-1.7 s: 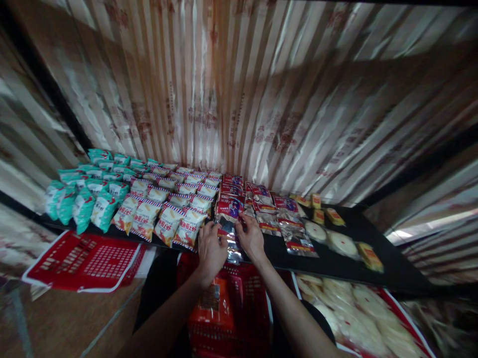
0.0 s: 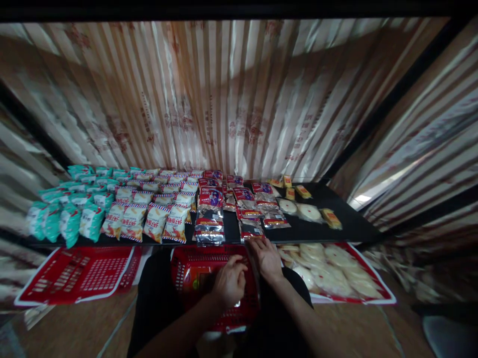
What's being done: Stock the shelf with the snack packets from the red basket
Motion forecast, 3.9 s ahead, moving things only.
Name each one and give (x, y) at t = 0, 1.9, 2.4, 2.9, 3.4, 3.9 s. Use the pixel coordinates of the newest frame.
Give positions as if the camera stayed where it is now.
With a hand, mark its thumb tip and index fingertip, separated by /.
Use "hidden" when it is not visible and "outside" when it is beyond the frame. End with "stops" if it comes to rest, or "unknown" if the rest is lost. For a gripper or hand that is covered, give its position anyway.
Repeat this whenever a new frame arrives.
red and silver snack packet: (250, 228) (254, 228) (264, 257) (262, 259) (258, 252) (243, 203)
left hand: (240, 274)/(250, 271) (257, 273)/(255, 279) (271, 269)/(269, 264) (264, 272)/(268, 268) (266, 269)/(264, 265) (199, 193)/(202, 190)
right hand: (255, 250)/(246, 240) (265, 237)/(273, 237) (279, 268)/(275, 260) (272, 260)/(269, 257) (262, 242)/(261, 236) (241, 193)/(241, 193)

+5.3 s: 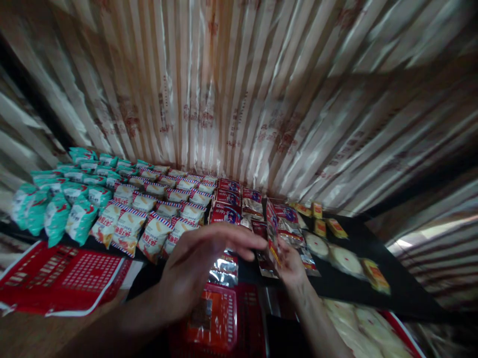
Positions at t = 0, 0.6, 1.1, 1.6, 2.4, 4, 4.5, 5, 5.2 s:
red and silver snack packet: (273, 242) (291, 287) (300, 303) (271, 266) (239, 225) (228, 190) (227, 188) (227, 191) (227, 192)
right hand: (273, 235)/(270, 234) (293, 290)/(288, 286) (299, 300)/(297, 290) unknown

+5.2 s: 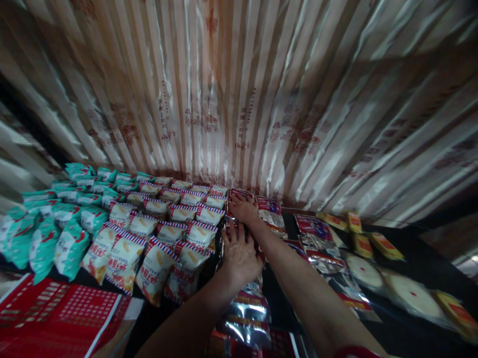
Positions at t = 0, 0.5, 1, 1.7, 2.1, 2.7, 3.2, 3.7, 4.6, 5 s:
red and silver snack packet: (296, 258) (296, 258) (296, 258) (296, 258) (296, 258) (299, 277) (308, 286) (304, 280) (349, 321) (347, 309)
left hand: (263, 251)/(252, 228) (262, 250)/(248, 229) (260, 253)/(246, 231) (257, 252)/(245, 228) (256, 251)/(246, 226) (258, 249)/(246, 225) (270, 255)/(259, 233) outside/(300, 311) outside/(335, 357) (334, 353)/(318, 313)
right hand: (229, 202)/(230, 195) (228, 204)/(228, 198) (226, 205)/(226, 201) (226, 205)/(227, 200) (227, 200)/(227, 196) (299, 273)/(287, 262) outside/(340, 341) outside/(310, 327) outside outside

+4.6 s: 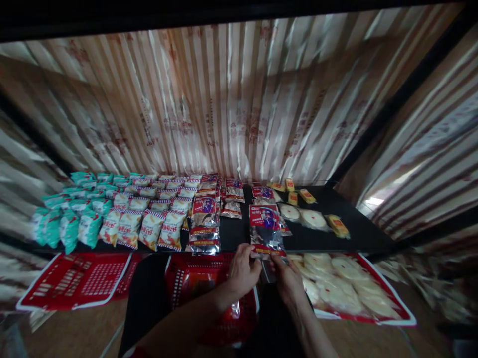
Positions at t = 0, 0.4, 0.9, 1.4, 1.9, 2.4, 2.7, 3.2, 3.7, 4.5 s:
red and silver snack packet: (266, 231) (257, 219) (221, 192) (210, 185) stops
red and silver snack packet: (282, 225) (282, 225) (282, 225) (282, 225) (282, 225) (282, 225) (274, 225) (264, 241) (255, 249) (257, 251)
left hand: (256, 260)/(256, 247) (246, 237)/(243, 224) (214, 202)/(210, 192) (204, 199)/(207, 195) (204, 199)/(207, 194) (222, 210)/(227, 206) (249, 240)/(258, 239) (252, 260)/(261, 258) (243, 242)/(250, 247) (247, 261)/(249, 245)
right hand: (269, 253)/(274, 256) (263, 238)/(262, 237) (224, 187)/(227, 187) (217, 185)/(218, 183) (217, 186)/(215, 184) (239, 203)/(236, 199) (264, 223)/(265, 218) (264, 254)/(260, 237) (274, 260)/(258, 246) (263, 249)/(264, 242)

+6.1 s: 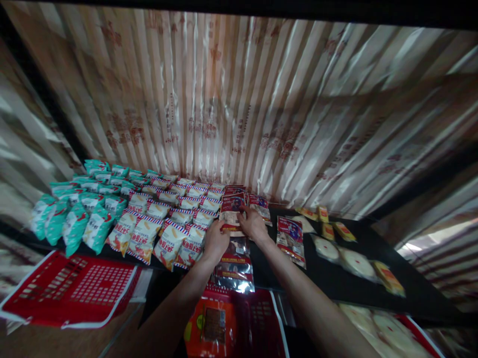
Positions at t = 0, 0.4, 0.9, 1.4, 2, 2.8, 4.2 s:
red and silver snack packet: (291, 240) (291, 240) (291, 240) (291, 240) (291, 240) (291, 240) (295, 274)
right hand: (240, 213)/(239, 207) (247, 218)/(242, 213) (260, 233)/(253, 227) (231, 208)/(231, 206) (237, 207)/(237, 202) (240, 207)/(242, 200) (295, 304)/(283, 282)

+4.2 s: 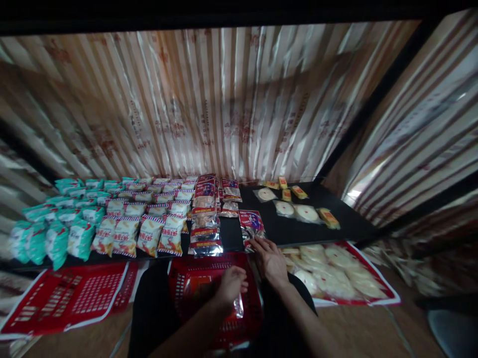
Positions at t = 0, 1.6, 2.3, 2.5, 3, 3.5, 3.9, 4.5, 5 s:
red and silver snack packet: (252, 230) (210, 216) (204, 214) (205, 214) (204, 214) (205, 213) (206, 212) (206, 211) (205, 207)
left hand: (249, 271)/(245, 273) (201, 221)/(197, 211) (198, 228)/(198, 219) (198, 229)/(197, 219) (201, 227)/(198, 216) (211, 213)/(207, 204) (214, 215)/(208, 205) stops

